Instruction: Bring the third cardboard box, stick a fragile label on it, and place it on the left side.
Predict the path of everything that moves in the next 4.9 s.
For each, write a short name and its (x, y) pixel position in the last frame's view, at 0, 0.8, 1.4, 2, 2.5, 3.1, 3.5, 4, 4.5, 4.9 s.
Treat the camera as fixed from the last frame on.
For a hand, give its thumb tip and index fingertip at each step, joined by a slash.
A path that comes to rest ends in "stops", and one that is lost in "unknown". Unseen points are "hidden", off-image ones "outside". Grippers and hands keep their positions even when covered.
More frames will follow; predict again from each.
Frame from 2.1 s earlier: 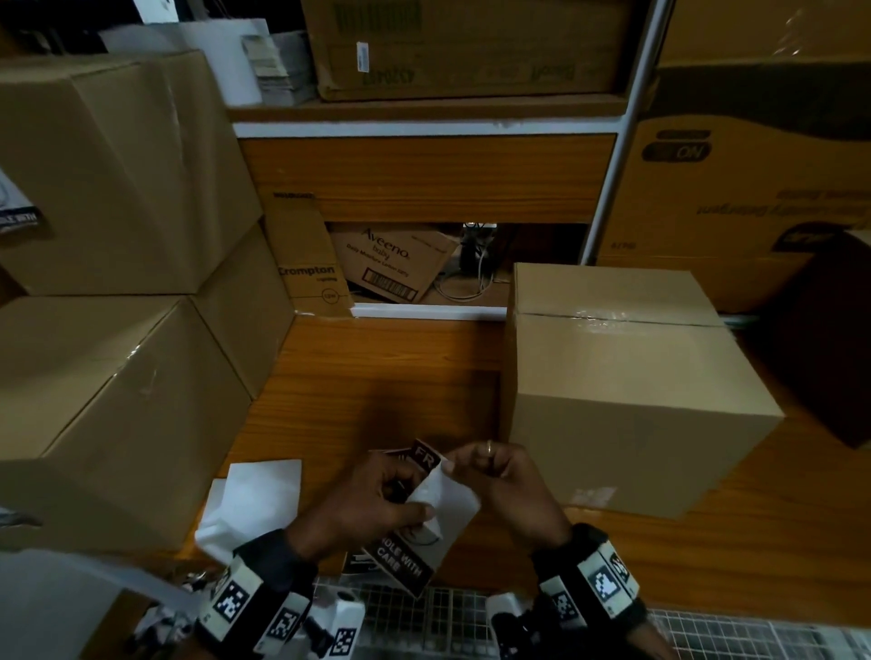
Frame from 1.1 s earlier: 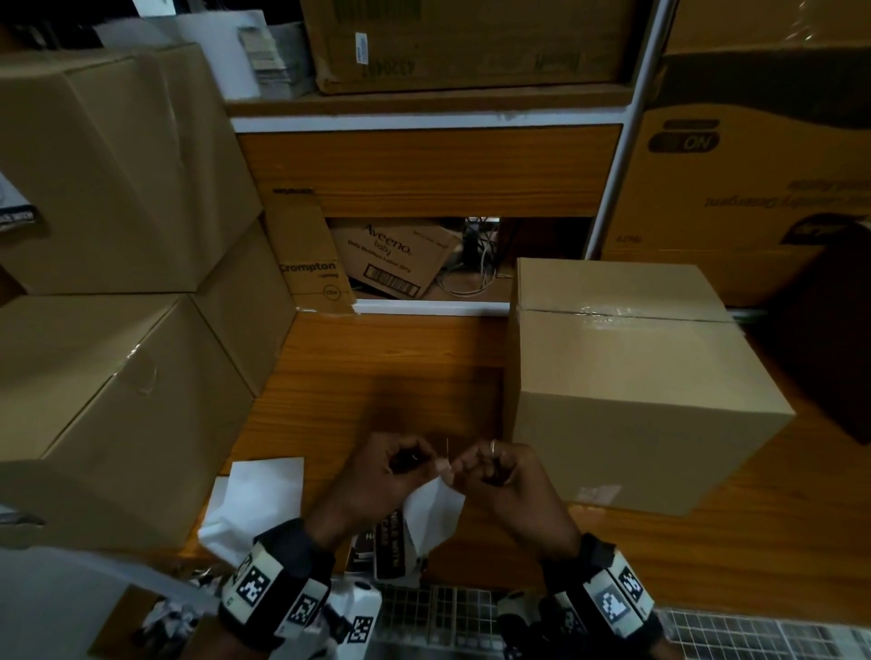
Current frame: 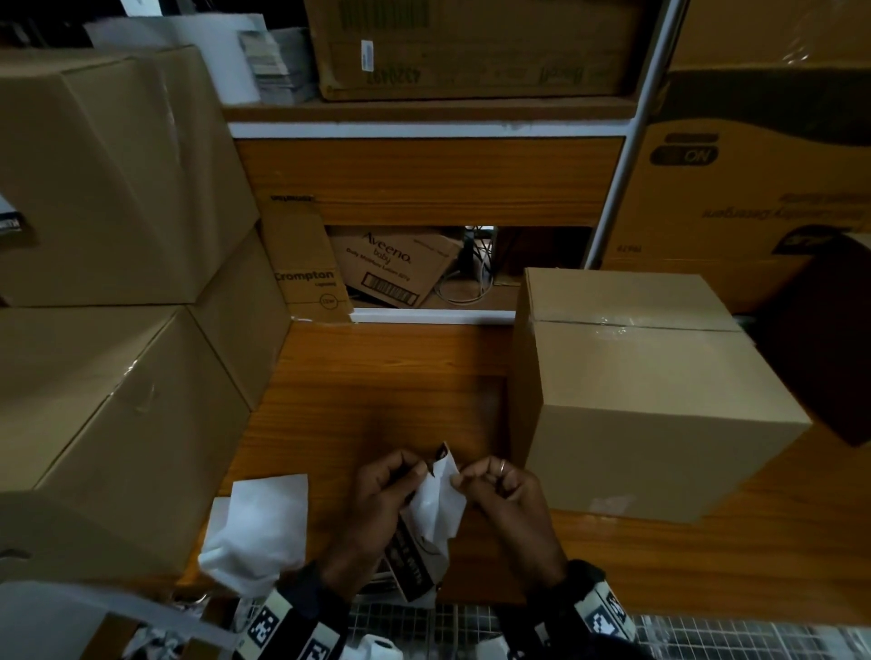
fragile label with white backing paper: (430, 514) (402, 500) (449, 518) (466, 506) (461, 507) (442, 491) (443, 494) (441, 486) stops
left hand: (426, 460)/(435, 475) (378, 446)/(402, 463) (452, 464)/(462, 469) (456, 457)/(469, 468) (452, 456)/(463, 467) (418, 432)/(448, 462) (436, 450)/(444, 474) (422, 445)/(436, 472) (413, 450)/(443, 464) (456, 478)/(456, 463)
right hand: (457, 478)/(462, 497) (428, 475)/(436, 492) (467, 462)/(468, 473) (486, 461)/(491, 491) (485, 447)/(478, 471) (472, 453)/(471, 477) (465, 455)/(460, 477) (476, 456)/(469, 481) (471, 451)/(471, 476) (479, 448)/(474, 467)

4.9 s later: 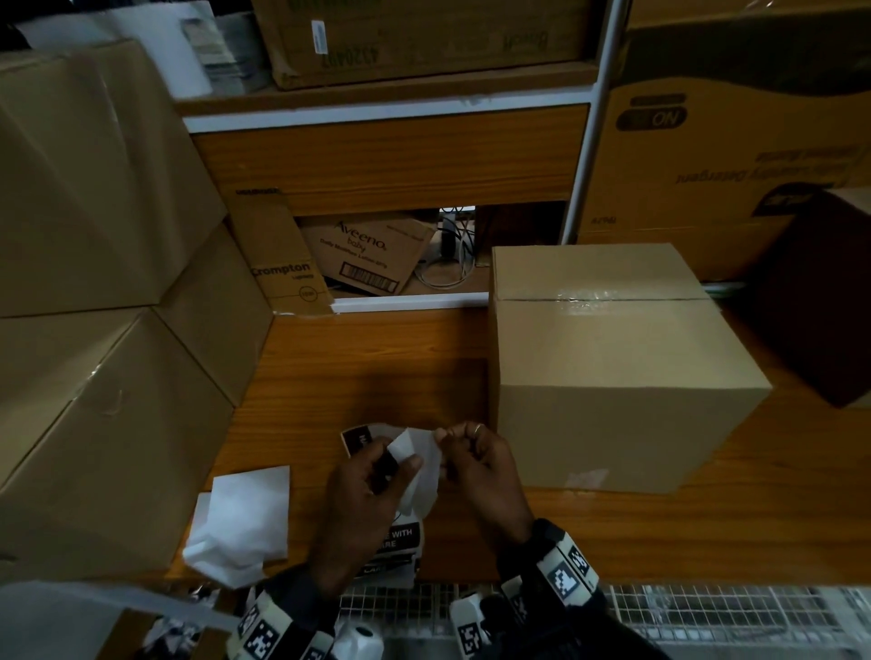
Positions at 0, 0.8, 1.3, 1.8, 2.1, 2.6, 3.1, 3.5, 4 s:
fragile label with white backing paper: (410, 469) (416, 460) (416, 468) (400, 465) (402, 471) (401, 491) (397, 492) (389, 475) (366, 474)
left hand: (419, 462)/(420, 447) (424, 437)/(431, 460) (413, 449)/(427, 443) (393, 447)/(405, 436) (394, 458)/(401, 445) (392, 468)/(406, 466) (393, 496)/(400, 476) (395, 497)/(400, 489) (360, 487)/(354, 496)
right hand: (443, 431)/(440, 450) (435, 451)/(437, 470) (441, 450)/(453, 474) (443, 438)/(427, 476) (416, 490)/(422, 519) (430, 493)/(435, 507) (414, 493)/(424, 503) (398, 482)/(397, 483) (396, 477)/(400, 486)

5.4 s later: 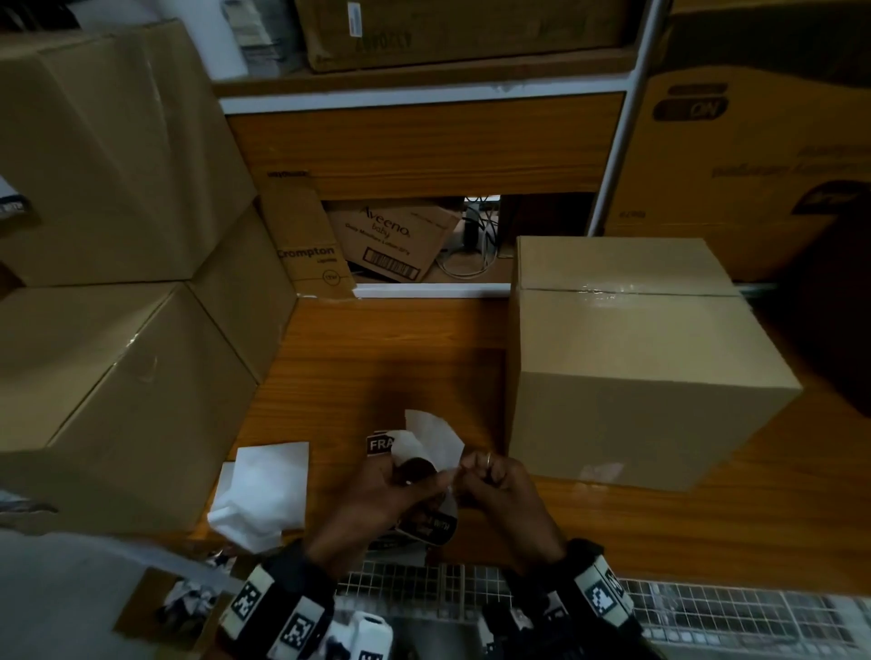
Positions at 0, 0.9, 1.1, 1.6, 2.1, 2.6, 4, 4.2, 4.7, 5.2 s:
fragile label with white backing paper: (431, 465) (434, 441) (427, 442) (422, 458) (420, 450) (437, 441) (425, 420) (432, 429) (420, 430) (420, 435)
left hand: (448, 477)/(445, 480) (435, 472)/(435, 468) (429, 468)/(431, 465) (421, 475)/(430, 471) (423, 461)/(429, 453) (436, 462)/(445, 470) (438, 451)/(438, 462) (444, 461)/(444, 473) (431, 467)/(428, 473) (427, 463)/(430, 472)
right hand: (452, 473)/(464, 496) (453, 467)/(454, 493) (451, 479)/(444, 491) (453, 480)/(455, 499) (456, 463)/(449, 493) (451, 473)/(454, 499) (460, 444)/(460, 478) (452, 466)/(458, 492) (451, 458)/(466, 485) (441, 484)/(439, 501)

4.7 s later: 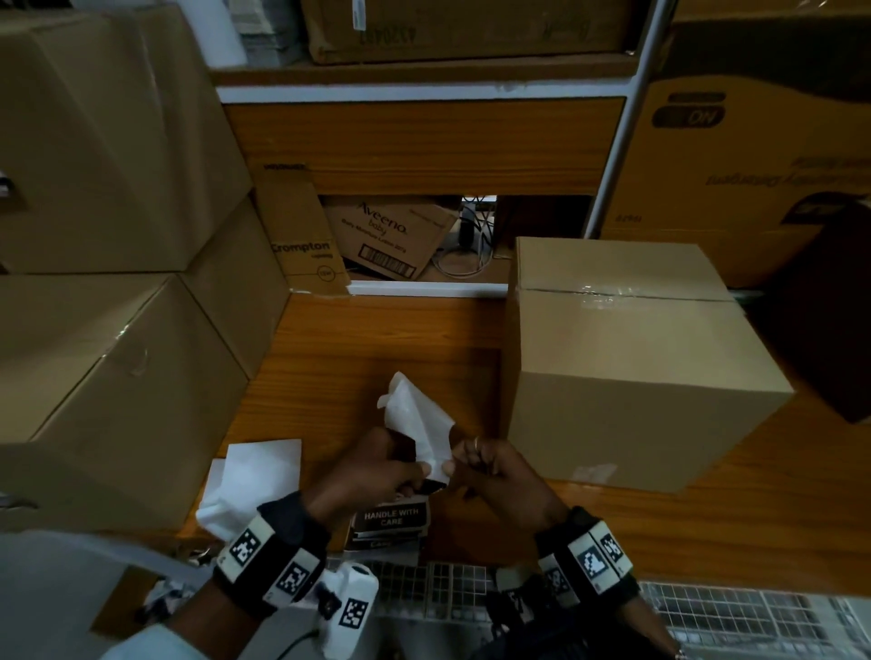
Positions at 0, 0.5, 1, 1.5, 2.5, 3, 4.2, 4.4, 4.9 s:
fragile label with white backing paper: (418, 429) (417, 434) (429, 425) (425, 421) (427, 418) (408, 404) (394, 427) stops
left hand: (428, 466)/(425, 472) (424, 462)/(427, 471) (435, 464)/(440, 469) (440, 478)/(441, 479) (431, 470)/(426, 481) (423, 452)/(419, 461) (426, 456)/(430, 456) (420, 455)/(425, 458) (415, 457)/(426, 472)
right hand: (449, 458)/(464, 484) (438, 483)/(436, 500) (444, 479)/(444, 496) (450, 481)/(442, 488) (446, 469)/(443, 485) (452, 475)/(446, 476) (447, 462)/(450, 458) (447, 470)/(450, 485) (441, 477)/(449, 488)

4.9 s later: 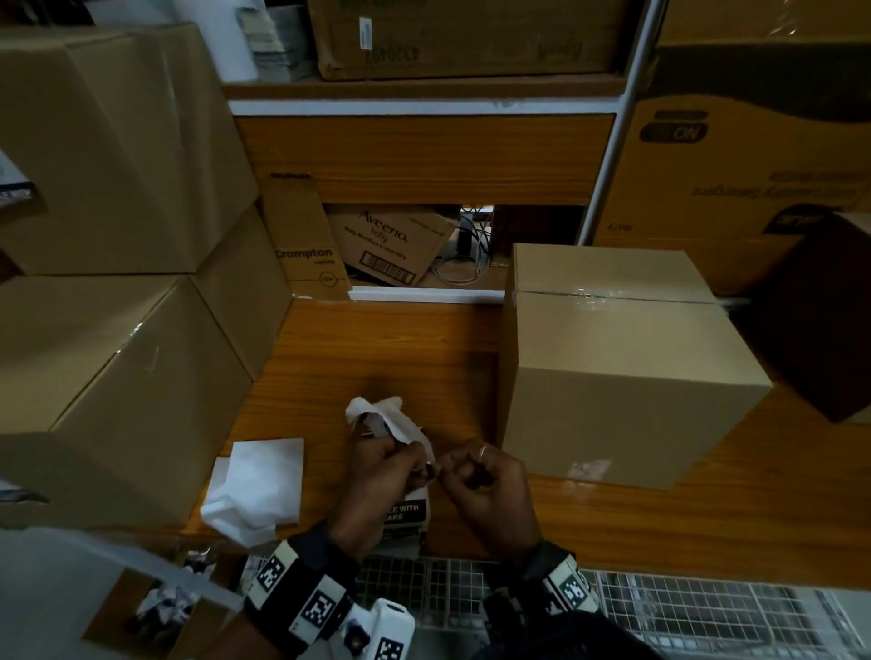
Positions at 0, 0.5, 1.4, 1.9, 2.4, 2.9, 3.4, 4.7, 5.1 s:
fragile label with white backing paper: (395, 426) (404, 413) (418, 421) (422, 434) (429, 433) (422, 420) (433, 408) (421, 448) (413, 442)
left hand: (417, 450)/(427, 465) (422, 459)/(427, 471) (427, 472)/(413, 480) (430, 470)/(422, 488) (431, 459)/(437, 434) (428, 426)/(418, 437) (428, 426)/(433, 410) (418, 417)/(428, 409) (418, 410)/(420, 404)
right hand: (442, 470)/(449, 480) (434, 470)/(433, 483) (443, 461)/(443, 468) (448, 463)/(445, 466) (443, 434)/(444, 445) (441, 428)/(439, 438) (447, 409)/(435, 413) (432, 426)/(429, 429) (432, 417)/(424, 434)

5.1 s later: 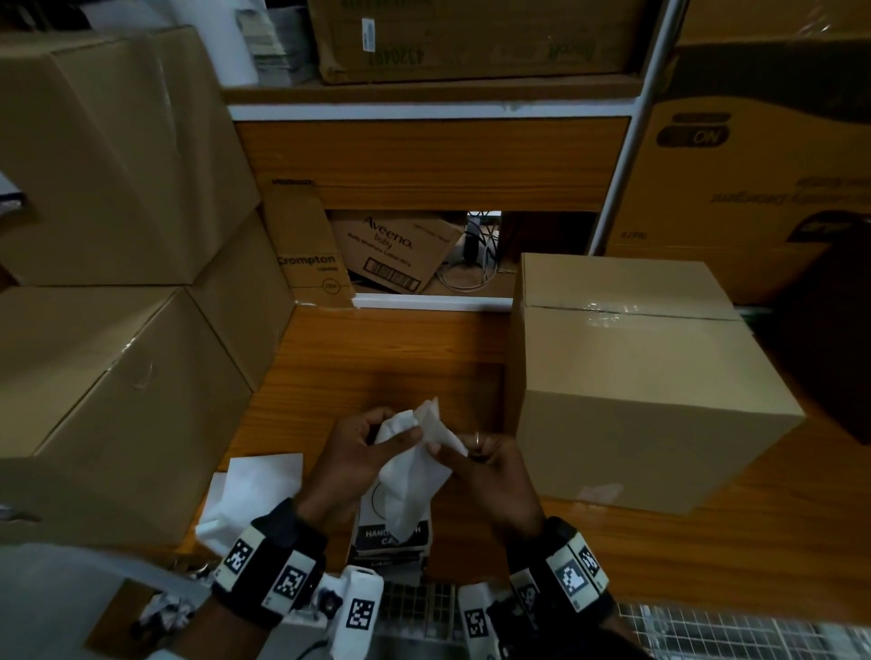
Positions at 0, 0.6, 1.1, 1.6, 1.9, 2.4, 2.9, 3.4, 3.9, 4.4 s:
fragile label with white backing paper: (414, 467) (413, 451) (402, 455) (406, 461) (406, 459) (415, 460) (417, 444) (410, 445) (392, 447) (381, 462)
left hand: (419, 432)/(422, 425) (401, 425)/(408, 422) (394, 424)/(396, 418) (398, 427)/(405, 410) (393, 418)/(408, 406) (421, 413)/(422, 424) (397, 409)/(411, 411) (378, 410)/(391, 410) (363, 413)/(376, 418) (327, 412)/(369, 427)
right hand: (434, 441)/(426, 459) (434, 445)/(439, 467) (443, 436)/(439, 451) (433, 424)/(428, 428) (439, 421)/(432, 433) (432, 427)/(430, 435) (441, 422)/(440, 434) (447, 427)/(443, 434) (427, 419)/(413, 419) (390, 459)/(389, 438)

